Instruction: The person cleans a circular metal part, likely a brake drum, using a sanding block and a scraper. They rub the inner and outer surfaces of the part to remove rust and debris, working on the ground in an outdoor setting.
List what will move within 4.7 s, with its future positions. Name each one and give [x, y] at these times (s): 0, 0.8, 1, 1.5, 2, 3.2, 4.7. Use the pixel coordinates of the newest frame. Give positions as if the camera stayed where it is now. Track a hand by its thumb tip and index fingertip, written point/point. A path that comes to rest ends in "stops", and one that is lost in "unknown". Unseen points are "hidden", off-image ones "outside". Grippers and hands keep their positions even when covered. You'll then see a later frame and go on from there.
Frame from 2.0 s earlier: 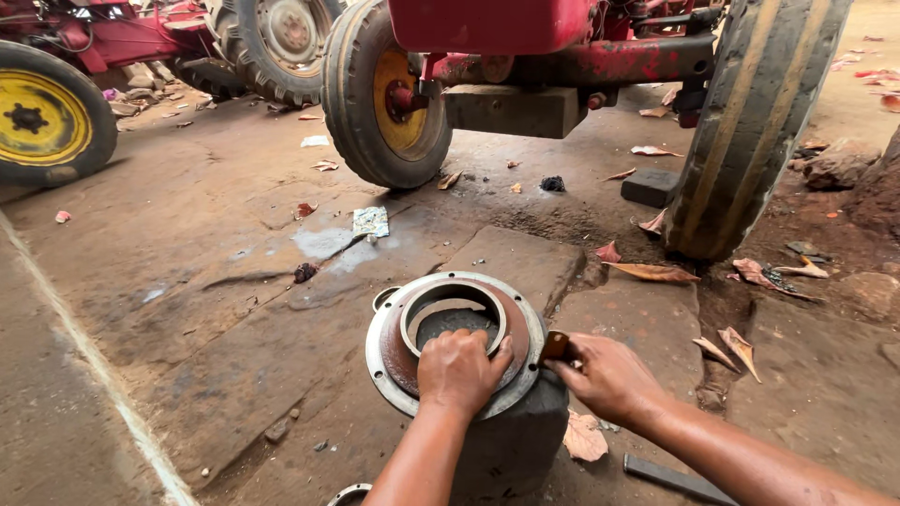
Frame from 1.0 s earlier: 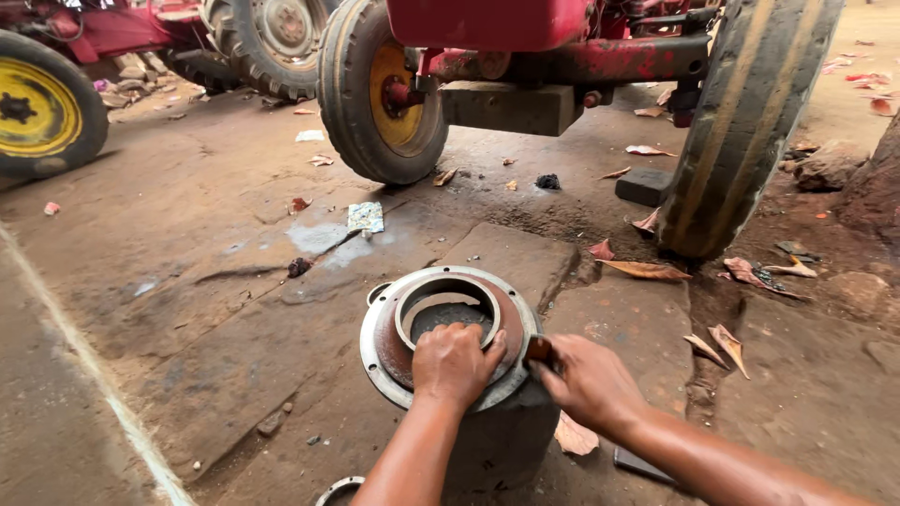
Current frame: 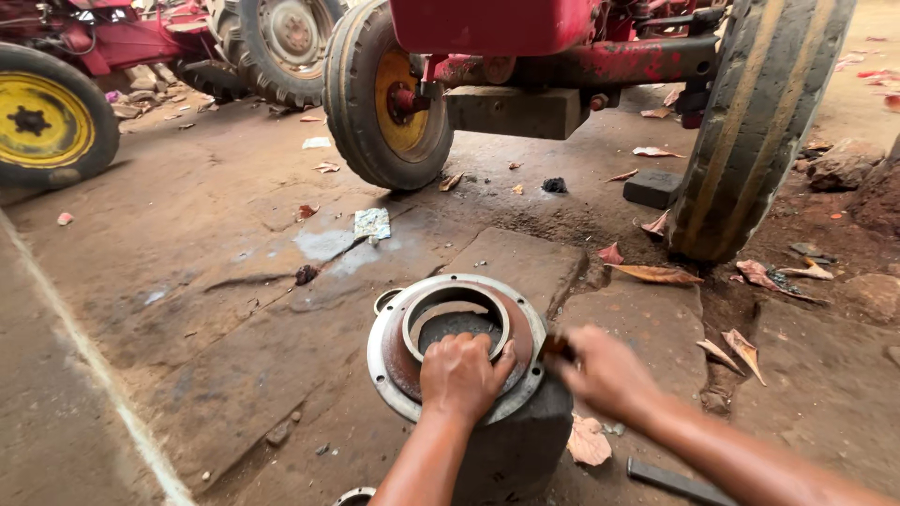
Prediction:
small amber scraper blade: [554, 347] [551, 334] [555, 327] [548, 341] [544, 348] [566, 307] hidden
left hand: [513, 346]/[483, 359] [513, 346]/[484, 359] [511, 342]/[483, 359] [508, 338]/[485, 355] [508, 335]/[484, 354] [514, 327]/[484, 348] [510, 325]/[478, 344]
right hand: [552, 358]/[553, 350] [550, 359]/[548, 349] [547, 351]/[552, 347] [546, 362]/[548, 350] [543, 359]/[548, 353] [560, 309]/[579, 330] [519, 334]/[532, 334]

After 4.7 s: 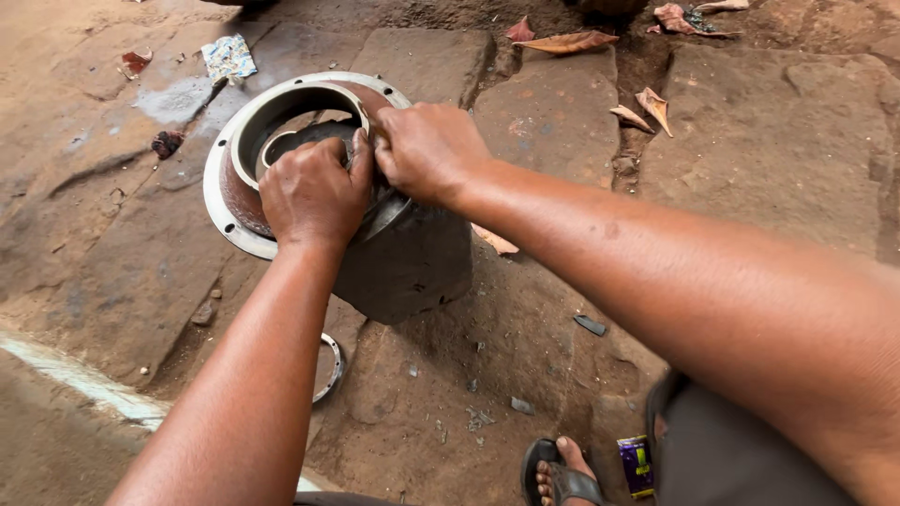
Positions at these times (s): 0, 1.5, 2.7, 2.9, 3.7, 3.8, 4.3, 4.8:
small amber scraper blade: hidden [392, 117] [410, 133] [420, 105] [401, 92] [403, 79] [424, 65] [380, 51]
left hand: [365, 132]/[341, 167] [365, 134]/[345, 166] [380, 139]/[351, 166] [383, 140]/[355, 165] [383, 133]/[363, 164] [382, 133]/[360, 162] [370, 123]/[349, 154] [364, 126]/[347, 145]
right hand: [379, 141]/[398, 140] [401, 145]/[407, 130] [411, 148]/[424, 148] [407, 135]/[424, 129] [393, 98]/[411, 87] [389, 89]/[408, 89] [407, 70]/[430, 93] [362, 51]/[381, 69]

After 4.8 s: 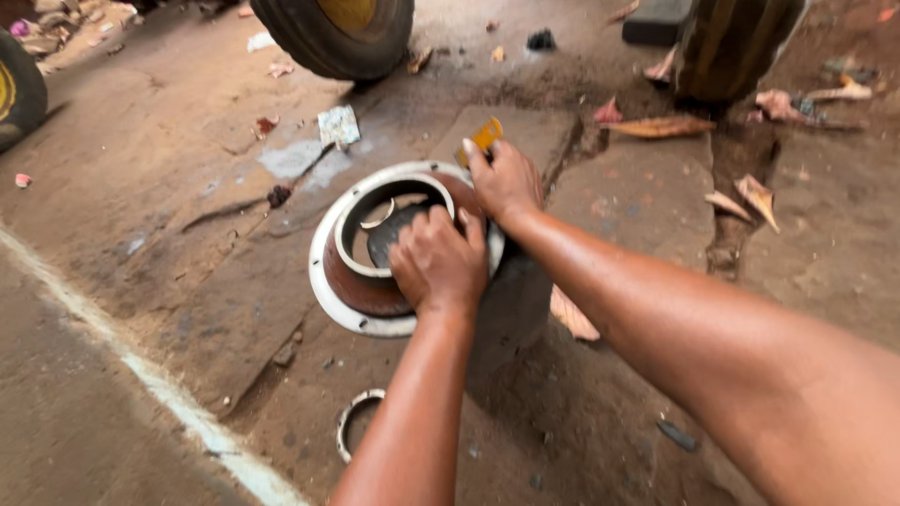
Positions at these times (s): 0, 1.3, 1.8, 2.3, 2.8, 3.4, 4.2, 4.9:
small amber scraper blade: [481, 141] [479, 173] [479, 191] [501, 178] [487, 204] [495, 187] [484, 192] [494, 194]
right hand: [466, 142]/[479, 155] [483, 198]/[489, 189] [488, 216]/[496, 204] [499, 196]/[504, 163] [504, 217]/[489, 205] [496, 207]/[494, 190] [492, 200]/[493, 189] [492, 212]/[495, 195]

